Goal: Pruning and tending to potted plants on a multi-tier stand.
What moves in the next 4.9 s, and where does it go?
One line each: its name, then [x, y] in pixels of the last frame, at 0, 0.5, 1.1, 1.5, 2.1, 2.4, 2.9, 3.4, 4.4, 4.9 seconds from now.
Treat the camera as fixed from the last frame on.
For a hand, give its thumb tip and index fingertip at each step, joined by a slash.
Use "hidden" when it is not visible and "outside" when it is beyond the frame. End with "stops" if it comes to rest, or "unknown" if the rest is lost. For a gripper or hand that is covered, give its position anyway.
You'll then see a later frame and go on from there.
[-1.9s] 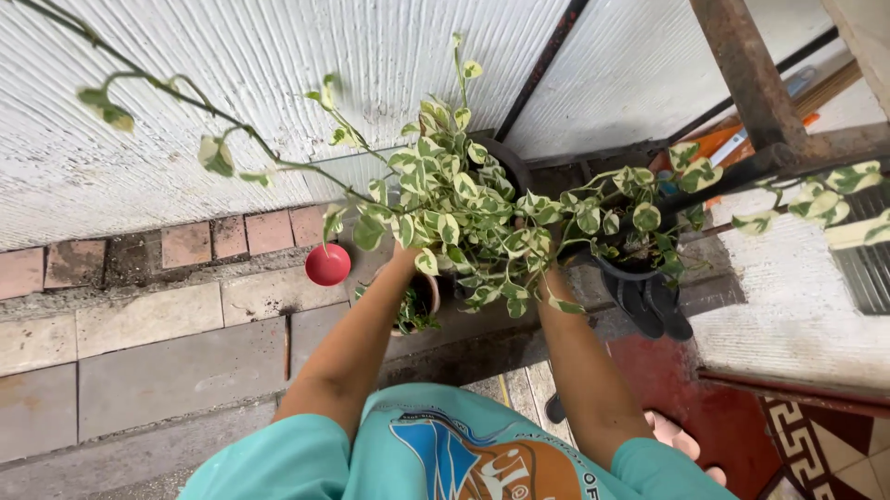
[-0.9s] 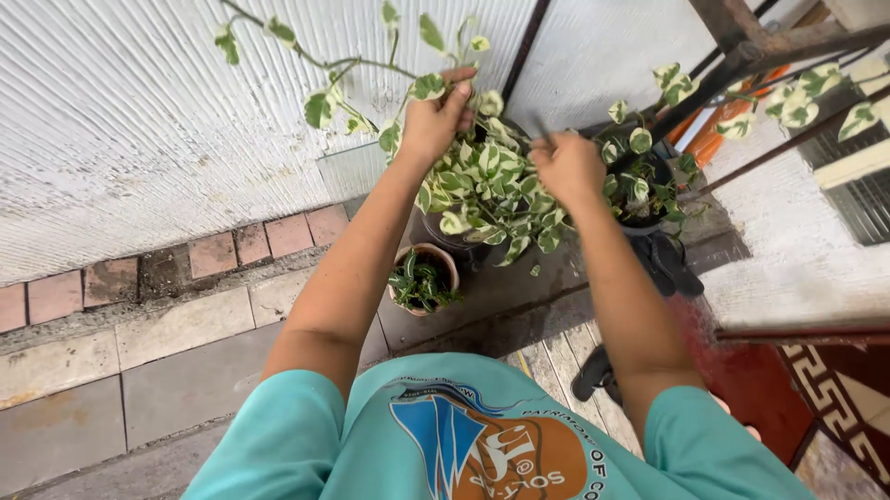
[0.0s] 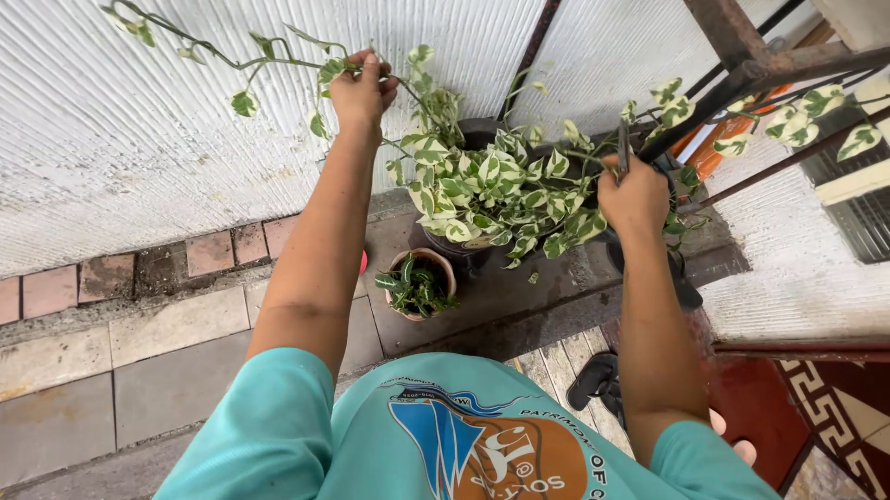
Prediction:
variegated pothos plant with long vines: [480, 187] [496, 191] [491, 192] [504, 191] [500, 192] [494, 193] [476, 186] [499, 192] [473, 174] [488, 182]
blue-handled scissors: [623, 150] [689, 226] [654, 245] [654, 302] [693, 319] [687, 262] [700, 284] [711, 304] [518, 178] hidden
left hand: [372, 57]/[373, 53] [418, 121]/[409, 113] [553, 182]/[561, 167] [558, 179]/[556, 159] [550, 227]/[568, 185] [539, 231]/[562, 193] [538, 224]/[537, 212] [511, 165]/[517, 141] [529, 232]/[540, 203] [524, 197]/[528, 181]
right hand: [604, 174]/[608, 163] [659, 200]/[661, 191] [639, 222]/[640, 210] [638, 288]/[643, 275] [678, 301]/[696, 269] [648, 233]/[647, 214] [534, 191]/[541, 187] [693, 278]/[692, 275] [500, 205]/[504, 194] [533, 314]/[530, 305]

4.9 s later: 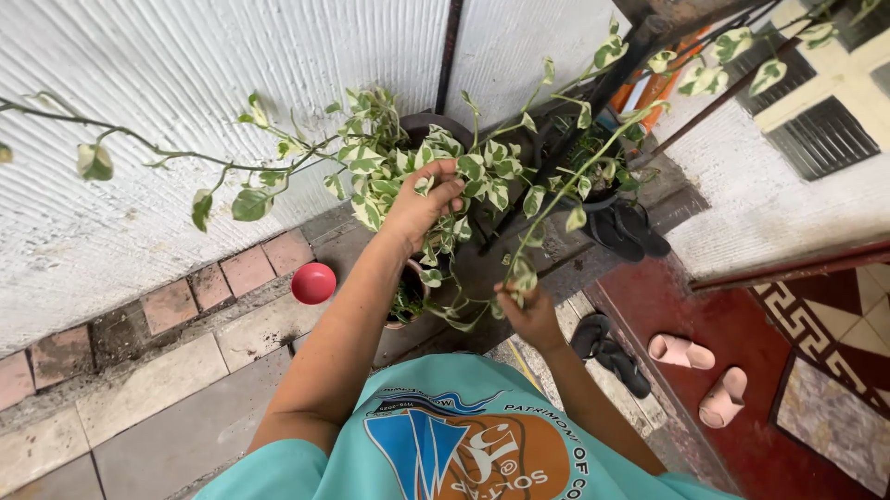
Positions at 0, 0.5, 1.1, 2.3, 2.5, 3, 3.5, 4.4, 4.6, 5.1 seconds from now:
variegated pothos plant with long vines: [424, 178] [427, 173] [403, 186] [413, 191] [425, 183] [409, 175] [424, 171] [431, 178] [442, 181] [460, 181]
blue-handled scissors: hidden hidden hidden [419, 36] [457, 41] [517, 170] [555, 252] [590, 105] [577, 147] [590, 203]
left hand: [461, 186]/[462, 169] [474, 191]/[477, 171] [455, 196]/[445, 153] [432, 102]/[425, 88] [421, 60]/[417, 61] outside outside outside outside outside
right hand: [501, 297]/[497, 288] [499, 301]/[495, 293] [433, 89]/[431, 78] [371, 54]/[360, 23] [421, 44]/[420, 13] [496, 187]/[493, 174] [561, 261]/[561, 264] [562, 113]/[551, 108] [558, 156]/[546, 148] [567, 211]/[557, 206]

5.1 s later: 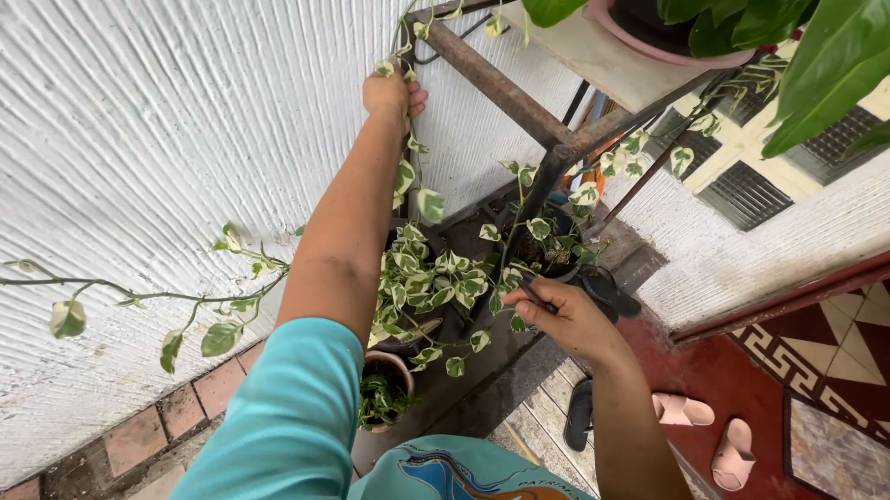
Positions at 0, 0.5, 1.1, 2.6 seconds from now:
blue-handled scissors: [537, 297] [534, 307] [530, 320] [533, 319]
left hand: [396, 60]/[405, 70] [401, 71]/[408, 69] [431, 75]/[417, 51] [476, 96]/[484, 41]
right hand: [518, 308]/[508, 303] [516, 320]/[506, 314] [513, 334]/[505, 330] [516, 334]/[507, 331]

